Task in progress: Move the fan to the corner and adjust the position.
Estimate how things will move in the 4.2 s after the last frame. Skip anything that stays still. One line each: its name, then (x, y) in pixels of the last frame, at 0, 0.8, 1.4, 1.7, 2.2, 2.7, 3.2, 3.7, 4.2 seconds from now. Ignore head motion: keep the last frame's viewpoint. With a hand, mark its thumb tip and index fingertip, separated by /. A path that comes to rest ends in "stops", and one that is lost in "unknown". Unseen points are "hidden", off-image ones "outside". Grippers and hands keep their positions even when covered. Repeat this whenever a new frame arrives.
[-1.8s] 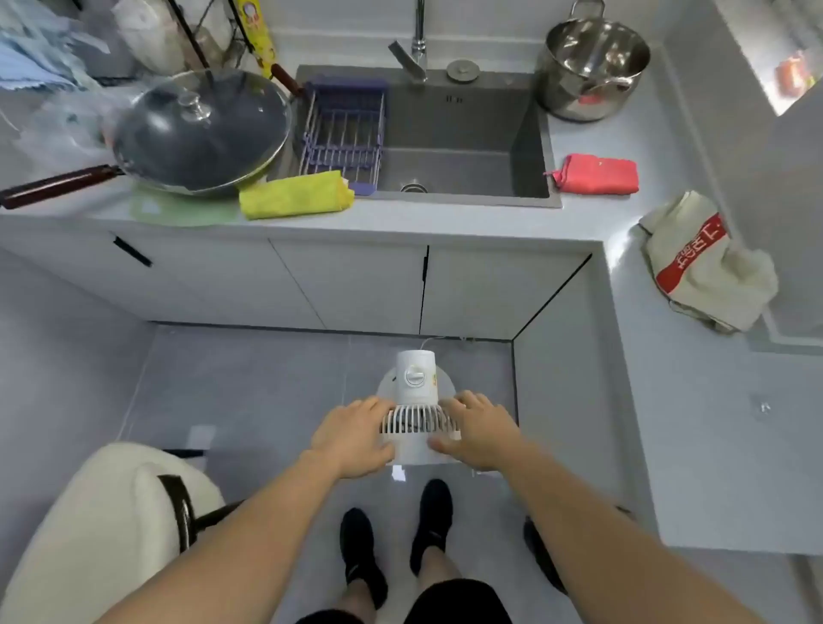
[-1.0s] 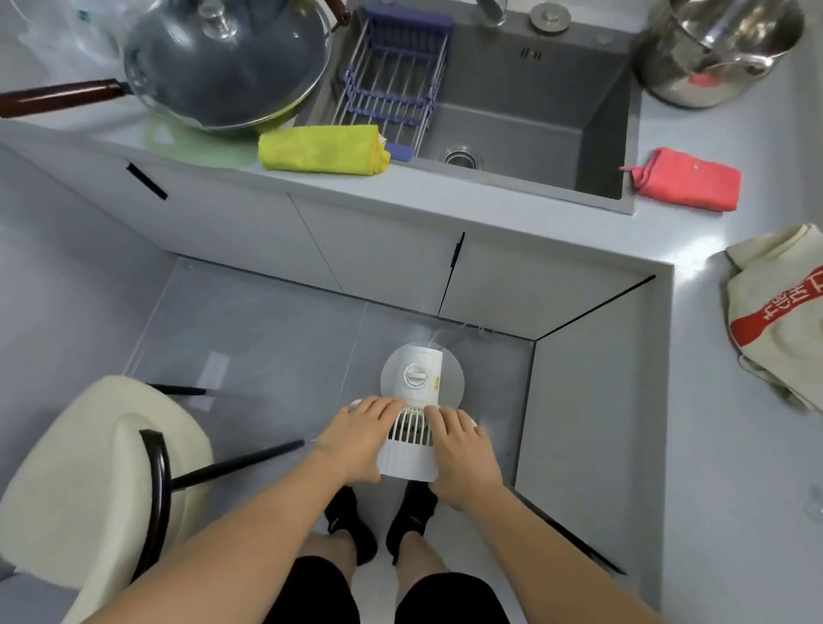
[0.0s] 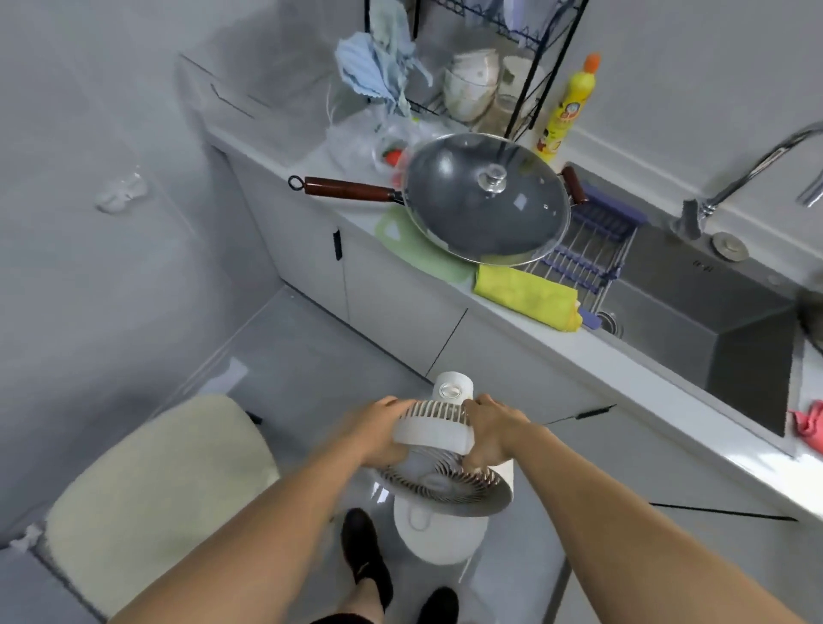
white pedestal fan: (437, 444) (307, 334) (277, 292) (260, 270) (199, 239) (201, 210) (215, 204) (196, 205) (197, 200)
left hand: (401, 451)/(417, 402) (282, 363)/(257, 301) (264, 319)/(245, 273) (246, 290)/(234, 242) (189, 258)/(167, 212) (190, 234)/(172, 192) (201, 229)/(189, 190) (191, 226)/(177, 190) (181, 219)/(188, 185)
right hand: (464, 469)/(469, 419) (337, 342)/(324, 296) (310, 285)/(284, 263) (291, 263)/(267, 235) (232, 239)/(213, 209) (233, 218)/(211, 188) (248, 214)/(226, 187) (238, 212)/(212, 189) (234, 208)/(213, 181)

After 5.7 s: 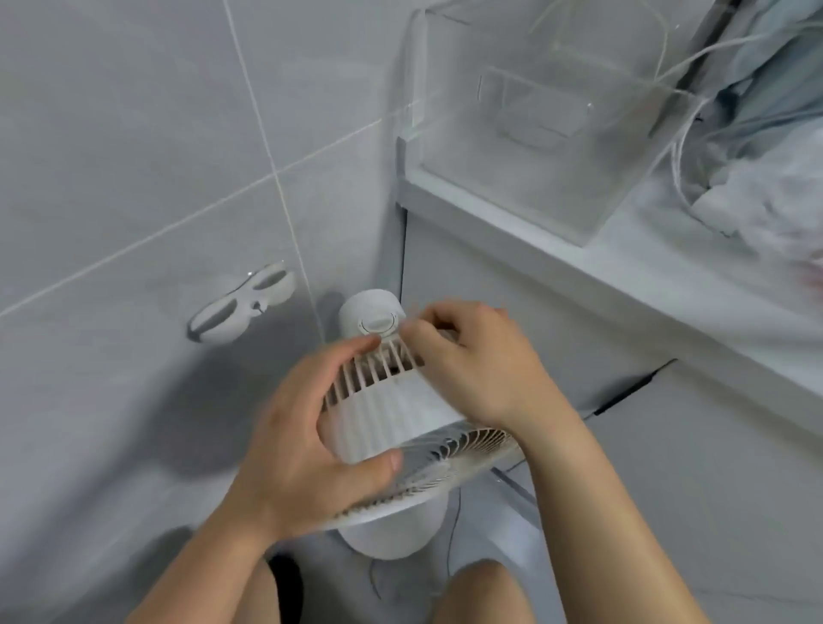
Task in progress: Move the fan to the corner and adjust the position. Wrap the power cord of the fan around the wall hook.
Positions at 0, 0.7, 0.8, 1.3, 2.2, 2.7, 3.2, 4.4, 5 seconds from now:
white pedestal fan: (392, 412) (351, 460) (343, 463) (369, 419) (430, 556) (470, 547) (529, 523) (576, 515) (559, 526)
white fan power cord: (454, 534) (454, 534) (454, 534) (454, 534) (454, 534) (454, 534) (454, 534) (391, 430) (423, 374)
left hand: (395, 464)/(382, 347) (357, 459)/(348, 366) (345, 461)/(339, 364) (368, 464)/(371, 347) (388, 556)/(382, 456) (491, 574)/(465, 480) (327, 474)/(349, 462) (341, 504)/(324, 531) (394, 363)/(370, 382)
right hand: (409, 322)/(423, 356) (372, 351)/(391, 382) (366, 345)/(386, 377) (381, 322)/(415, 352) (452, 377)/(493, 405) (400, 417)/(428, 330) (494, 435)/(495, 351) (499, 435)/(518, 362) (468, 410)/(475, 331)

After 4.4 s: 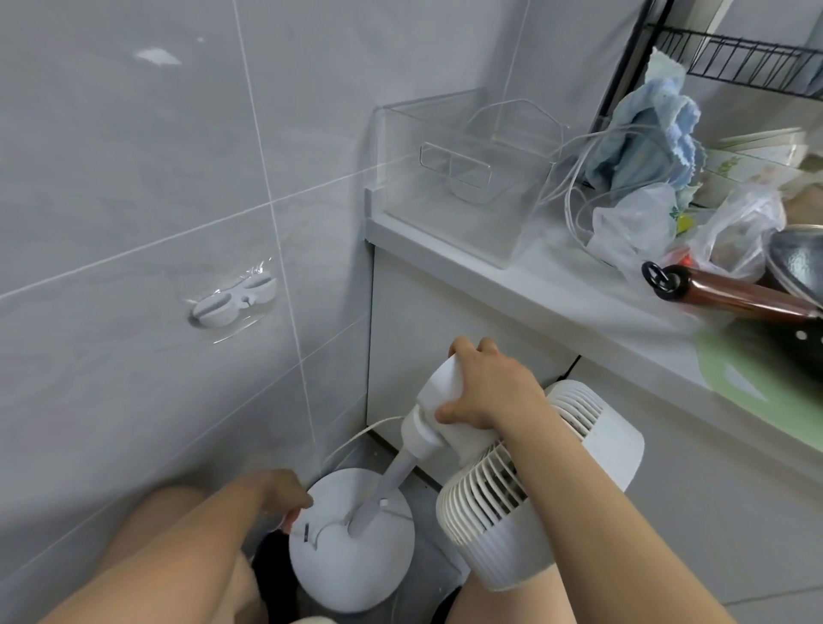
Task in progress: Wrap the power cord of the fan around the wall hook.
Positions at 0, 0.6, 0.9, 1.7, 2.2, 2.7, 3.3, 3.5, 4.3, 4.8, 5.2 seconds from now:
white pedestal fan: (495, 470) (471, 531) (443, 558) (381, 563) (186, 546) stops
white fan power cord: (354, 440) (366, 366) (306, 465) (281, 331) (226, 373) (219, 307) (181, 288) (201, 289) (212, 277) (216, 274) (205, 313)
left hand: (302, 507)/(283, 532) (352, 350)/(332, 364) (386, 360)/(360, 372) (283, 292)/(282, 320) (260, 382)/(232, 388) (251, 319)/(226, 338) (208, 289)/(212, 299) (215, 272)/(219, 284) (228, 245)/(231, 260) (227, 253)/(230, 261) (190, 288)/(190, 286)
right hand: (438, 413)/(456, 357) (411, 389)/(420, 330) (379, 378)/(393, 375) (398, 333)/(407, 344) (322, 345)/(338, 355) (303, 335)/(313, 344) (302, 310)/(304, 322) (308, 313)/(307, 327) (289, 307)/(293, 281) (293, 296)/(282, 278) (259, 306)/(276, 301)

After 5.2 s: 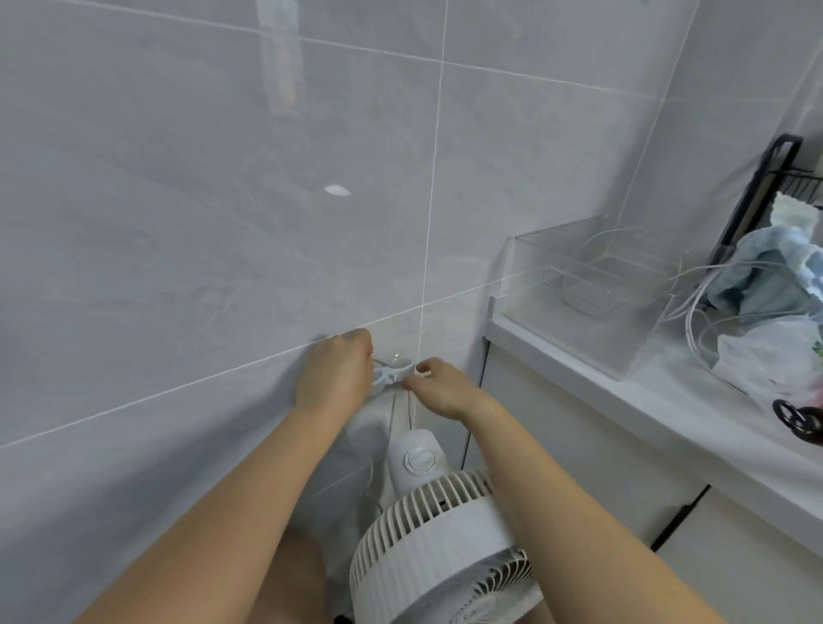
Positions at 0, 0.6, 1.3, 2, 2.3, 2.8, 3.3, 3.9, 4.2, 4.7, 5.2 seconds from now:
white pedestal fan: (435, 517) (434, 546) (464, 520) (455, 524) (470, 524) (459, 512) stops
white fan power cord: (406, 389) (405, 393) (407, 407) (406, 405) (405, 407) (392, 442) (392, 433) (407, 425) (402, 417) (410, 409) (410, 382)
left hand: (358, 362)/(359, 361) (356, 399)/(354, 414) (357, 407)/(354, 428) (362, 413)/(358, 433) (364, 416)/(361, 439) (373, 404)/(383, 428) (374, 394)/(390, 426) (390, 410)/(402, 425) (394, 436)/(388, 445) (311, 410)/(350, 374) (317, 411)/(354, 371)
right hand: (404, 382)/(413, 379) (414, 476)/(440, 457) (438, 488)/(458, 446) (422, 491)/(447, 454) (403, 440)/(422, 409) (405, 406)/(415, 418) (404, 406)/(398, 419) (386, 402)/(390, 416) (391, 396)/(399, 412) (399, 390)/(412, 410) (412, 360)/(414, 370)

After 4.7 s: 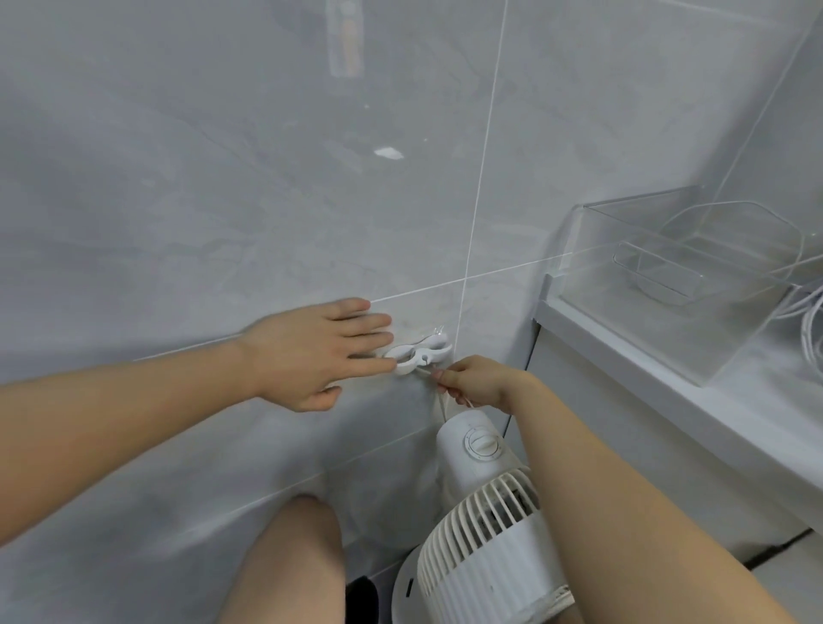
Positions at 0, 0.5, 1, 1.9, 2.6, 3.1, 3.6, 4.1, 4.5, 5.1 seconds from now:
white fan power cord: (441, 392) (443, 363) (436, 365) (432, 371) (406, 367) (387, 354) (430, 379) (447, 372) (439, 370) (452, 386)
left hand: (332, 383)/(377, 349) (340, 384)/(382, 346) (341, 382)/(381, 341) (344, 381)/(373, 342) (410, 382)/(391, 385) (370, 372)/(375, 382) (422, 387)/(439, 405) (443, 364)/(458, 386) (448, 378)/(460, 395) (458, 389)/(454, 387)
right hand: (431, 371)/(443, 394) (448, 340)/(449, 352) (430, 344)/(457, 346) (442, 337)/(444, 335) (408, 341)/(410, 366) (408, 347)/(407, 361) (424, 385)/(441, 406) (459, 364)/(448, 379) (449, 372)/(439, 381) (445, 364)/(445, 384)

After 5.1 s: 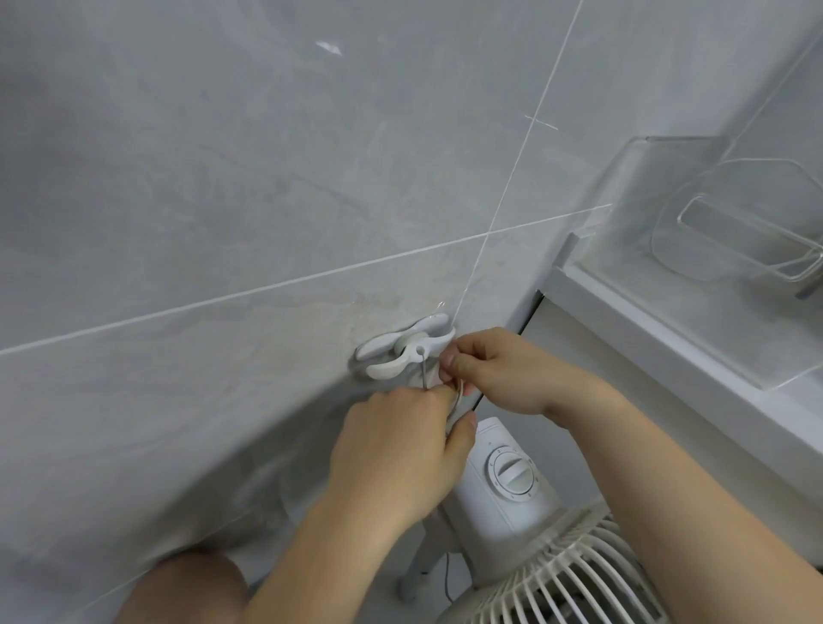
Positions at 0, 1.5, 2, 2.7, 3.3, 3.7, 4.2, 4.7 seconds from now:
white fan power cord: (457, 391) (473, 337) (429, 334) (397, 341) (405, 363) (415, 411) (426, 384) (441, 384)
left hand: (476, 402)/(459, 392) (491, 408)/(482, 369) (465, 380)/(455, 392) (358, 361)/(345, 389) (394, 387)/(367, 372) (409, 408)/(385, 390) (432, 406)/(433, 365) (438, 410)/(457, 363)
right hand: (442, 356)/(444, 386) (475, 287)/(447, 298) (447, 332)/(429, 314) (431, 349)/(443, 380) (378, 355)/(391, 401) (393, 381)/(419, 416) (429, 403)/(434, 406) (426, 402)/(429, 399)

